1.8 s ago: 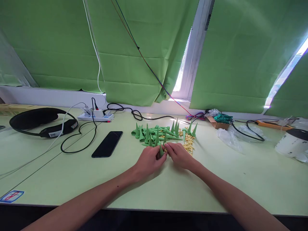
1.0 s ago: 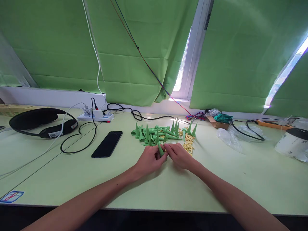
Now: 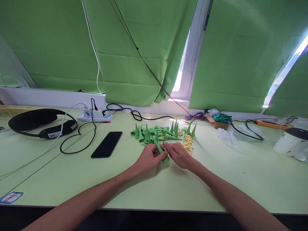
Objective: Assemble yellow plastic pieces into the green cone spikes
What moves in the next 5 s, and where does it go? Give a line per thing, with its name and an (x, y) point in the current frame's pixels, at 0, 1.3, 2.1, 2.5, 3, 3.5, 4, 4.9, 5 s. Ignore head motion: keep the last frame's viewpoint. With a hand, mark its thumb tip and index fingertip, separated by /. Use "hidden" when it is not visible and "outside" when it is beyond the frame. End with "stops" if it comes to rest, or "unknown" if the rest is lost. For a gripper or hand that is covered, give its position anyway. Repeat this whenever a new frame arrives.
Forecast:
left hand: (169, 151)/(166, 156) (168, 150)/(162, 158) (167, 152)/(164, 156) (167, 153)/(163, 158) stops

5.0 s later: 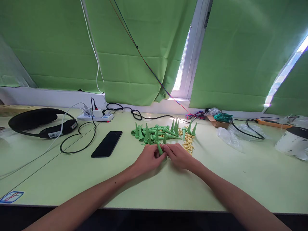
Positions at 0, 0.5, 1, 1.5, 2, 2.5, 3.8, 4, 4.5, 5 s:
green plastic cone spike: (160, 150) (161, 152) (162, 152) (161, 154) hidden hidden (159, 154) (159, 154) (174, 140) (173, 140)
left hand: (166, 153)/(161, 159) (167, 153)/(159, 161) (166, 153)/(162, 159) (164, 153)/(166, 154) (158, 155)/(163, 157) (162, 150)/(164, 153) (162, 156)/(159, 161) (163, 157)/(161, 161) (165, 152)/(164, 152) (161, 146)/(160, 147)
right hand: (164, 146)/(170, 156) (164, 145)/(172, 154) (164, 144)/(172, 153) (164, 145)/(171, 154) (163, 146)/(173, 155) (163, 140)/(171, 151) (161, 150)/(164, 151) (162, 149)/(167, 153) (176, 134)/(180, 139) (174, 137)/(175, 137)

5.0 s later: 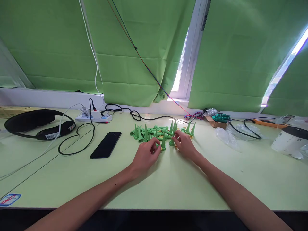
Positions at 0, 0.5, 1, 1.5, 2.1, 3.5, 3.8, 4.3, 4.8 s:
green plastic cone spike: hidden (155, 149) (155, 149) (161, 151) (161, 151) (164, 145) (164, 145) (163, 146) (164, 143)
left hand: (161, 147)/(160, 148) (153, 136)/(150, 138) (155, 137)/(151, 143) (160, 139)/(157, 146) (152, 145)/(154, 146) (154, 144)/(153, 147) (155, 140)/(154, 141) (154, 139)/(149, 147) (160, 144)/(153, 150)
right hand: (173, 137)/(174, 138) (175, 134)/(175, 137) (165, 143)/(163, 141) (168, 141)/(167, 141) (165, 141)/(166, 143) (163, 151)/(166, 148) (162, 151)/(164, 147) (163, 147)/(164, 139) (178, 133)/(179, 136)

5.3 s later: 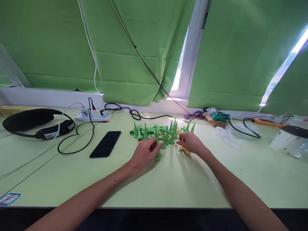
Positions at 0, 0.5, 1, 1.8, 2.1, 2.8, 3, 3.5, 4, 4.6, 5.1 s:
green plastic cone spike: (158, 153) (161, 150) (162, 152) (161, 148) (160, 147) (159, 147) (159, 147) (158, 148) (158, 147) (158, 148) (159, 144)
small yellow plastic piece: (176, 147) (176, 147) (176, 147) (168, 137) (163, 143) (162, 144) (162, 143) (161, 146) (161, 147) (161, 147) (163, 142)
left hand: (161, 144)/(152, 151) (165, 152)/(157, 157) (166, 154)/(159, 158) (161, 139)/(155, 149) (161, 138)/(154, 149) (160, 136)/(153, 147) (160, 138)/(152, 148) (161, 141)/(151, 150) (161, 141)/(150, 149) (161, 142)/(151, 150) (162, 142)/(160, 141)
right hand: (178, 142)/(181, 143) (179, 149)/(182, 149) (178, 148)/(181, 149) (169, 136)/(172, 138) (164, 143)/(165, 144) (164, 145)/(165, 147) (164, 145)/(165, 148) (163, 146)/(169, 151) (162, 146)/(171, 152) (164, 147)/(168, 153) (164, 142)/(169, 151)

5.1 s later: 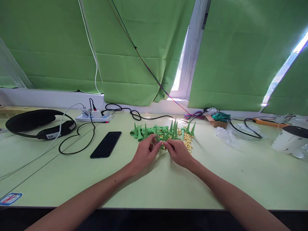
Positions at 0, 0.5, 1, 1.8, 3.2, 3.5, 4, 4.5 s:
left hand: (162, 143)/(160, 141) (159, 137)/(160, 149) (165, 147)/(164, 144) (162, 140)/(160, 152) (161, 139)/(162, 157) (162, 141)/(161, 155) (166, 149)/(162, 144) (165, 148)/(163, 144)
right hand: (165, 143)/(169, 152) (167, 140)/(167, 145) (169, 140)/(173, 149) (167, 143)/(168, 150) (167, 142)/(171, 149) (168, 141)/(171, 149) (167, 142)/(175, 149) (168, 141)/(174, 149)

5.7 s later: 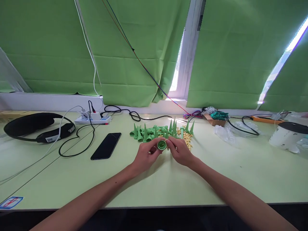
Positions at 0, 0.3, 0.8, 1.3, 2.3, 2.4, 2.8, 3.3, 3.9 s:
left hand: (160, 149)/(166, 142) (162, 148)/(165, 142) (157, 139)/(158, 143) (160, 136)/(161, 154) (163, 142)/(160, 151) (164, 143)/(159, 151) (166, 148)/(161, 150) (166, 150)/(166, 151) (163, 144)/(159, 137)

